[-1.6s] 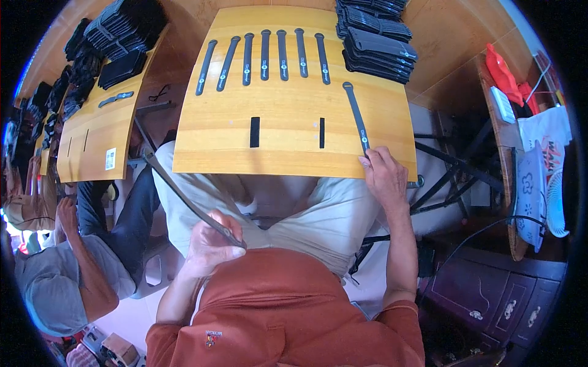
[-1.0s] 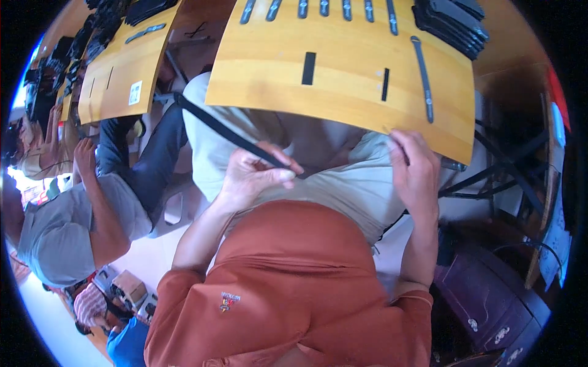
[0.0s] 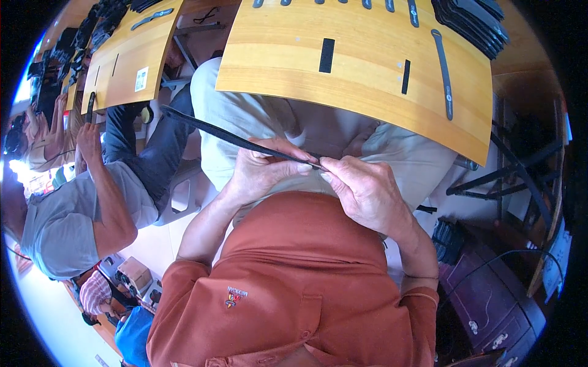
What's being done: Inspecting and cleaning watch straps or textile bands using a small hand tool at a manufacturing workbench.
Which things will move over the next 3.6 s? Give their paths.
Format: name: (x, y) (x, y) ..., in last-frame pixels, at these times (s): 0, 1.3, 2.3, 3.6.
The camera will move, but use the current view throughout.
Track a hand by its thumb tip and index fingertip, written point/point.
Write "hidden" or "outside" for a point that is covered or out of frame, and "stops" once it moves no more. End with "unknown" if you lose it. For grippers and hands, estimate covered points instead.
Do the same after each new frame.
gray hook-and-loop strap with logo: (239, 140) (254, 117) (251, 100) (252, 94)
gray hook-and-loop strap with logo: (239, 140) (255, 116) (253, 99) (253, 93)
left hand: (304, 169)/(306, 159) (311, 162)/(314, 157) (309, 147)/(313, 144) (302, 143)/(295, 145)
right hand: (331, 177)/(325, 161) (327, 171)/(323, 160) (316, 165)/(315, 162) (314, 153)/(310, 135)

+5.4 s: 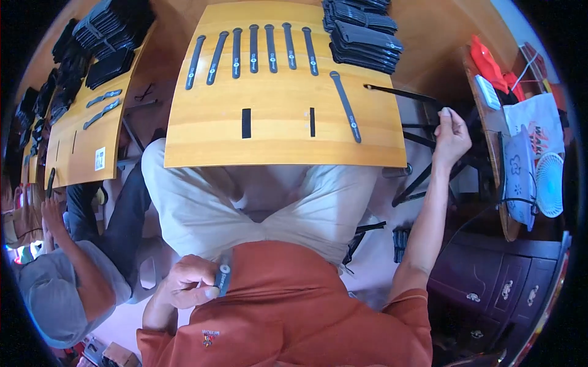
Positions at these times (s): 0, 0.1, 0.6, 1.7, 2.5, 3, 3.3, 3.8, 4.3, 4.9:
gray hook-and-loop strap with logo: (406, 94) (412, 96) (374, 108) (369, 112) stops
gray hook-and-loop strap with logo: (225, 261) (222, 252) (231, 247) (259, 227) (272, 215) (289, 203) (280, 198) (267, 204) (268, 205) (282, 152)
small purple-handled screwdriver tool: hidden hidden hidden (388, 108) (372, 73) stops
left hand: (219, 295)/(211, 296) (218, 291)/(211, 291) (227, 280)/(220, 282) (251, 261)/(244, 267) (266, 246)/(259, 252) (274, 222)/(271, 222) (266, 219)/(268, 207) (238, 221)/(243, 207) (223, 206)/(228, 197) (234, 153)/(237, 144)
right hand: (448, 110)/(447, 107) (430, 114)/(432, 112) (386, 139)/(387, 133) (395, 113)/(389, 104) (373, 95)/(369, 84) (292, 203)/(282, 194) (285, 197)/(279, 190) (291, 206)/(284, 191) (301, 216)/(294, 204) (326, 153)/(325, 146)

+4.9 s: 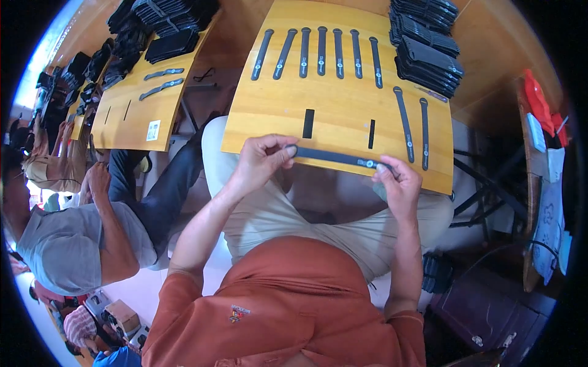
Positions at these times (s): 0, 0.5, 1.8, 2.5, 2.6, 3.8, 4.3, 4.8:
gray hook-and-loop strap with logo: (338, 158) (342, 125) stops
left hand: (292, 150)/(296, 142) (299, 115)/(300, 112) (302, 116)/(303, 111) stops
right hand: (379, 166)/(379, 160) (381, 137)/(382, 130) (386, 131)/(387, 127) stops

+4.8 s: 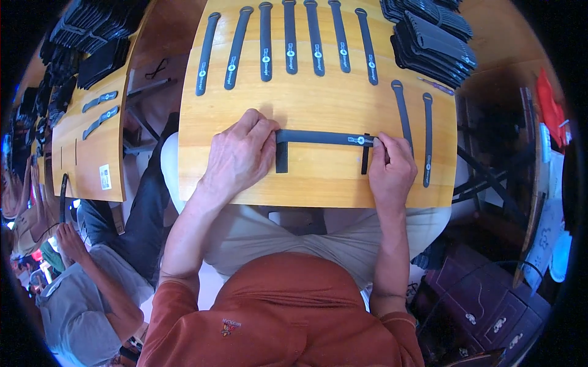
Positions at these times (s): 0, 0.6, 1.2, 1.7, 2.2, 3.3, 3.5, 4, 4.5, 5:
gray hook-and-loop strap with logo: (404, 116) (404, 116) (404, 116) (404, 116) (403, 121) (372, 238) (356, 230) (322, 189) (328, 148) (327, 143)
left hand: (276, 137)/(273, 130) (283, 137)/(271, 128) (273, 135)/(267, 126) (280, 170)/(281, 130) (275, 166)/(265, 126) (380, 242)/(384, 233) (342, 222)/(351, 219) (280, 185)/(288, 176) (267, 148)/(270, 145) (267, 147)/(268, 144)
right hand: (379, 143)/(382, 135) (339, 148)/(346, 129) (338, 166)/(361, 138) (337, 164)/(359, 135) (381, 161)/(401, 143) (372, 264)/(373, 267) (374, 249)/(378, 248) (371, 211)/(368, 201) (384, 157)/(384, 146) (384, 147)/(385, 139)

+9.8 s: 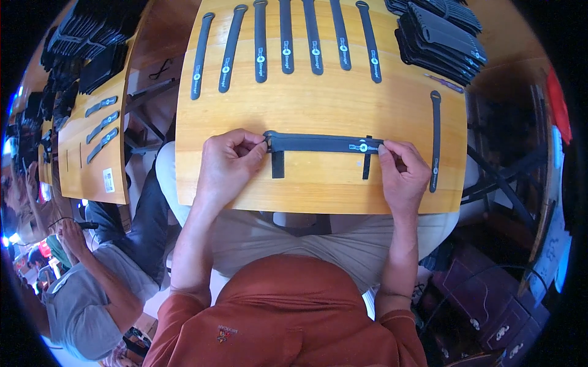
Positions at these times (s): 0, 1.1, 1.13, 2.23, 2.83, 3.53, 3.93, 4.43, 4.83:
gray hook-and-loop strap with logo: (436, 140) (436, 140) (436, 140) (436, 140) (436, 140) (436, 140) (436, 132) (422, 186) (382, 235)
left hand: (262, 146)/(263, 145) (260, 149)/(259, 148) (260, 149)/(259, 149) (259, 147)/(259, 147) (255, 143)/(253, 137) (271, 180)/(266, 136) (262, 172)/(255, 131) (340, 250)/(344, 237) (392, 240)/(389, 236)
right hand: (383, 148)/(386, 144) (383, 151)/(385, 147) (382, 151)/(385, 147) (291, 188)/(304, 146) (341, 172)/(363, 140) (342, 170)/(363, 139) (404, 165)/(423, 146) (404, 221)/(415, 208) (369, 254)/(372, 252)

